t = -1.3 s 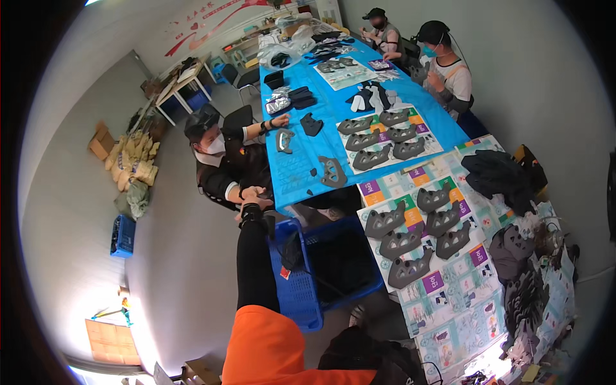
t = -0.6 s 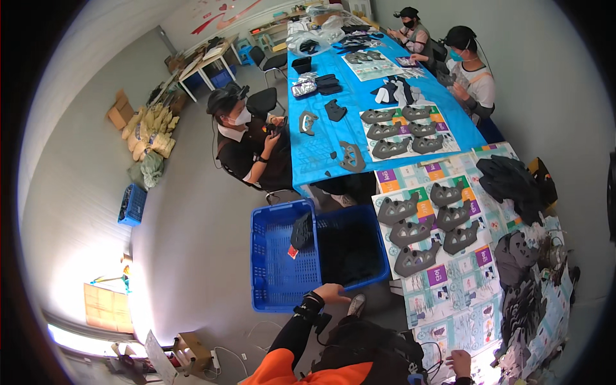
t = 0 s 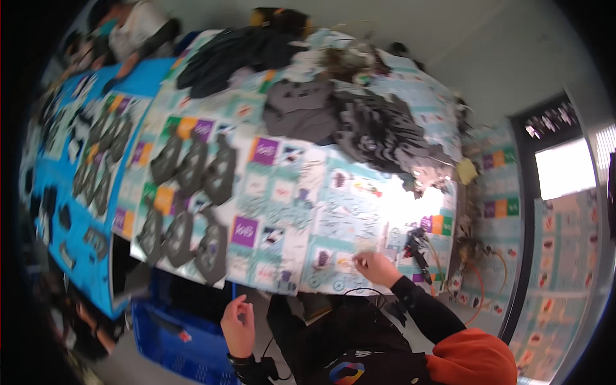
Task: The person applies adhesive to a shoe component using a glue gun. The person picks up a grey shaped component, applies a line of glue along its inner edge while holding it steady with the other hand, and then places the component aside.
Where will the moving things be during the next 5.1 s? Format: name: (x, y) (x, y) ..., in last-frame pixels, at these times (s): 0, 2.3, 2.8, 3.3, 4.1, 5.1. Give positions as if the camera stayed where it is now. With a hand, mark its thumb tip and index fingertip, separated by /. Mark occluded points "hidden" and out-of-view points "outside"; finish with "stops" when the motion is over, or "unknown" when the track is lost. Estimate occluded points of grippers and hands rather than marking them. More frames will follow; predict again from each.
grey shoe component with cut-outs: hidden (349, 280) (356, 258) (357, 261) (352, 265) (352, 265)
black and red glue gun with hose: (417, 247) (417, 247) (416, 242) (423, 255) (376, 262) (377, 263)
left hand: (250, 307)/(244, 299) (326, 293)/(322, 287) (336, 267)/(331, 263) (336, 271)/(338, 268) (332, 271)/(336, 259) (332, 271)/(336, 260)
right hand: (357, 264)/(357, 262) (373, 279)/(373, 264) (415, 257)/(425, 238) (426, 273)/(414, 257) (377, 276)/(372, 264) (378, 279)/(372, 263)

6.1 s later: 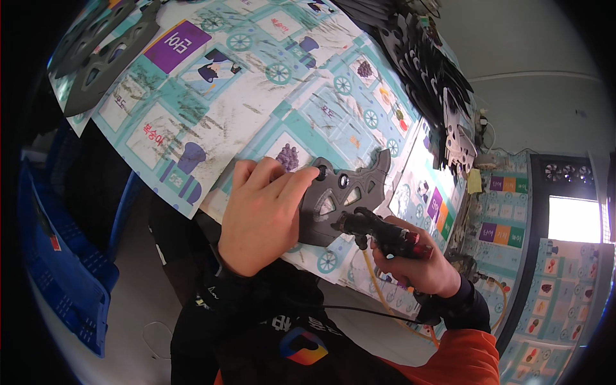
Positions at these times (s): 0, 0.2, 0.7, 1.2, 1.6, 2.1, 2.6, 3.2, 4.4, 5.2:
grey shoe component with cut-outs: (341, 202) (344, 201) (350, 202) (353, 202) (354, 200) (351, 200) (350, 200) (350, 201) (344, 201) (342, 199)
black and red glue gun with hose: (386, 236) (393, 233) (410, 228) (423, 220) (428, 211) (424, 205) (420, 217) (419, 212) (396, 223) (427, 219)
left hand: (280, 201)/(314, 170) (287, 199)/(312, 173) (284, 198)/(311, 172) (282, 197)/(310, 171) (283, 198)/(309, 170) (283, 199)/(309, 171) (284, 197)/(310, 171) (284, 198)/(310, 172) (283, 200)/(310, 171) (310, 166)/(314, 141)
right hand: (377, 264)/(371, 239) (384, 263)/(379, 242) (399, 258)/(393, 229) (410, 249)/(405, 228) (415, 239)/(411, 222) (410, 233)/(405, 216) (406, 246)/(401, 225) (400, 242)/(398, 220) (379, 251)/(375, 219) (416, 234)/(431, 215)

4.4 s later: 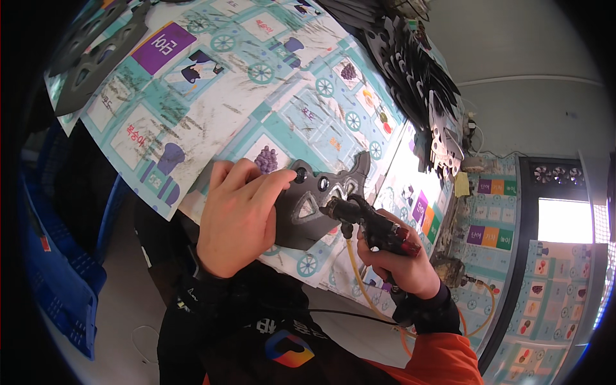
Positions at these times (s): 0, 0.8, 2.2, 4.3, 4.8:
grey shoe component with cut-outs: (320, 203) (318, 195) (179, 79) hidden hidden
black and red glue gun with hose: (375, 225) (408, 218) (418, 234) stops
left hand: (263, 202)/(289, 173) (291, 169)/(295, 143) (139, 68)/(136, 64) (64, 169)/(62, 162) (161, 229)/(146, 226)
right hand: (361, 254)/(357, 223) (402, 238)/(417, 218) (372, 268)/(374, 262) unknown

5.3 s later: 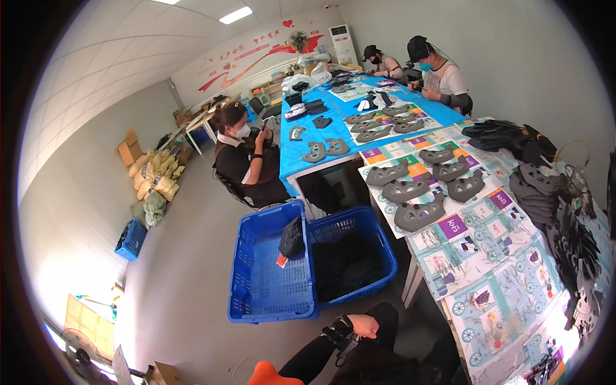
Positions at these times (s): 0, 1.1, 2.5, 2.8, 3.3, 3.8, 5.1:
left hand: (376, 336)/(369, 333) (393, 329)/(395, 312) stops

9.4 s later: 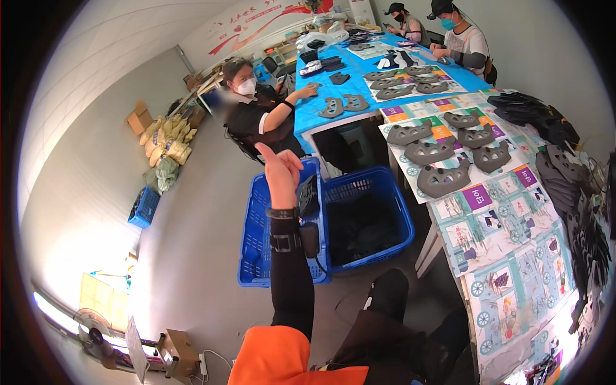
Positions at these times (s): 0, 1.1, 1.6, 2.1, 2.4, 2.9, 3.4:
left hand: (264, 144)/(302, 163) (236, 173)/(216, 154) (269, 185)/(247, 166) (399, 279)/(400, 273) (407, 294)/(406, 293) stops

